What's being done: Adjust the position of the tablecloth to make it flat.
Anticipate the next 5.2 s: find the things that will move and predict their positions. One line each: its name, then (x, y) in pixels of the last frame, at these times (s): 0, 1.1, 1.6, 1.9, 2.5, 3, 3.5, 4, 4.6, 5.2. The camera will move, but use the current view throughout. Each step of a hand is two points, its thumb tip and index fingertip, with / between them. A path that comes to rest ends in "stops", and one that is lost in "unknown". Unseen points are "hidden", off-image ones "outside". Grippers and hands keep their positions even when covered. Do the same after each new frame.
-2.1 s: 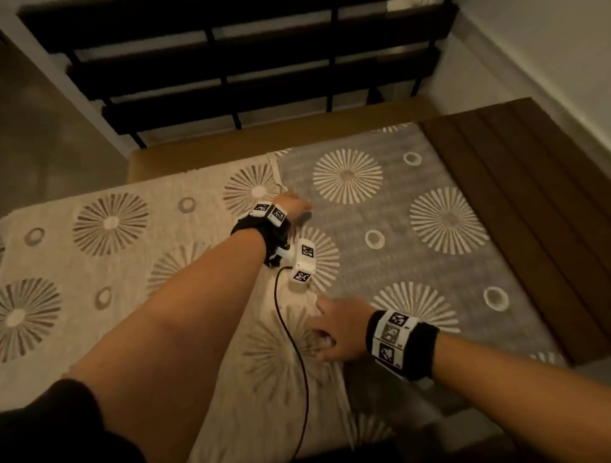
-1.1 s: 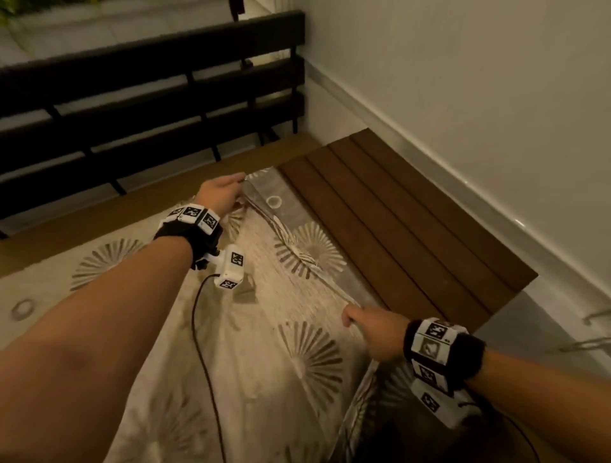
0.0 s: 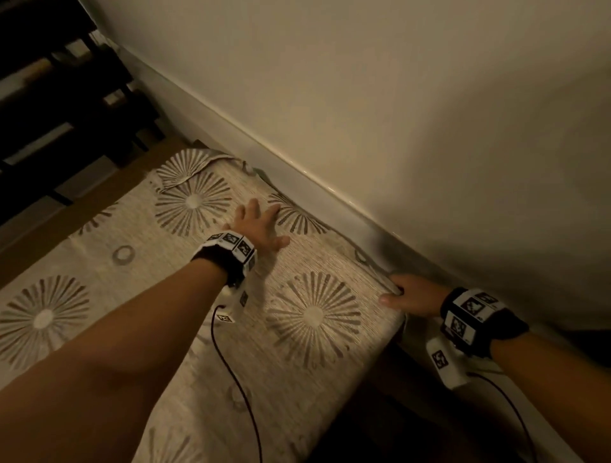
beige sunburst-patterned tablecloth: (205, 305) (187, 312) (132, 338) (139, 342) (175, 267) (185, 258) (136, 302) (75, 449) outside (99, 437)
left hand: (288, 241)/(277, 206) (328, 276)/(316, 230) (265, 307)/(247, 255) (236, 266)/(222, 245) (179, 181)/(173, 173) (185, 118)/(151, 93) (159, 279)/(125, 258) (133, 410)/(104, 382) outside/(101, 438) (241, 462)/(197, 407)
right hand: (377, 299)/(377, 295) (357, 283)/(350, 272) (332, 288)/(325, 251) (305, 248)/(313, 245) (247, 214)/(236, 197) (252, 220)/(238, 202) (247, 218)/(238, 201) (203, 391)/(186, 357) (210, 412)/(203, 358) (299, 399)/(285, 342)

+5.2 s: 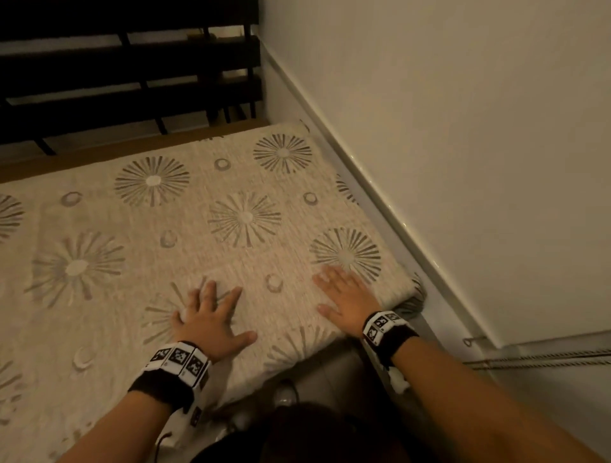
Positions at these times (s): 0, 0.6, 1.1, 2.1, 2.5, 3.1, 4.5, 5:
beige sunburst-patterned tablecloth: (177, 263) (182, 258) (175, 259) (148, 255) (186, 229) (189, 228) (19, 322) outside
left hand: (258, 332)/(237, 286) (267, 330)/(243, 283) (274, 328)/(251, 281) (239, 248)/(217, 232) (207, 208)/(181, 189) (207, 208)/(181, 188) (91, 417)/(72, 381) outside
right hand: (319, 305)/(316, 273) (354, 278)/(355, 253) (363, 256)/(376, 240) (282, 197)/(286, 180) (228, 152)/(226, 142) (255, 138)/(253, 123) (115, 330)/(109, 301) outside

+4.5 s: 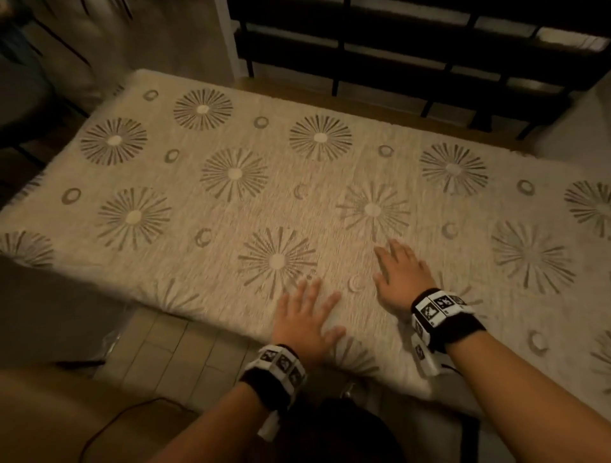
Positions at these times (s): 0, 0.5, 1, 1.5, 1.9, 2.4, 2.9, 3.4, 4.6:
beige sunburst-patterned tablecloth: (329, 224) (293, 215) (243, 197) (241, 184) (183, 173) (177, 171) (223, 167) (255, 161) (270, 180)
left hand: (342, 326)/(336, 289) (246, 291)/(245, 263) (163, 262)/(173, 238) (131, 236)/(134, 216) (12, 224)/(0, 212) (61, 173)/(58, 162) (153, 122)/(153, 119) (239, 95)/(237, 89) (227, 134)/(235, 114)
right hand: (376, 274)/(378, 247) (258, 262)/(255, 246) (200, 228)/(205, 215) (181, 214)/(189, 210) (102, 196)/(104, 183) (117, 160)/(126, 143) (274, 111)/(301, 100) (292, 128)/(311, 108) (255, 138)/(264, 125)

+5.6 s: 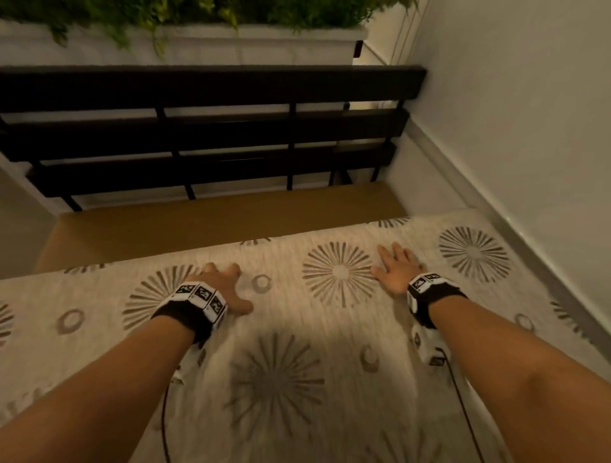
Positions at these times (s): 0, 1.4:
beige sunburst-patterned tablecloth: (310, 344) (425, 339)
left hand: (257, 306)/(239, 274) (393, 256)/(357, 234)
right hand: (372, 267)/(381, 247) (602, 313)/(592, 320)

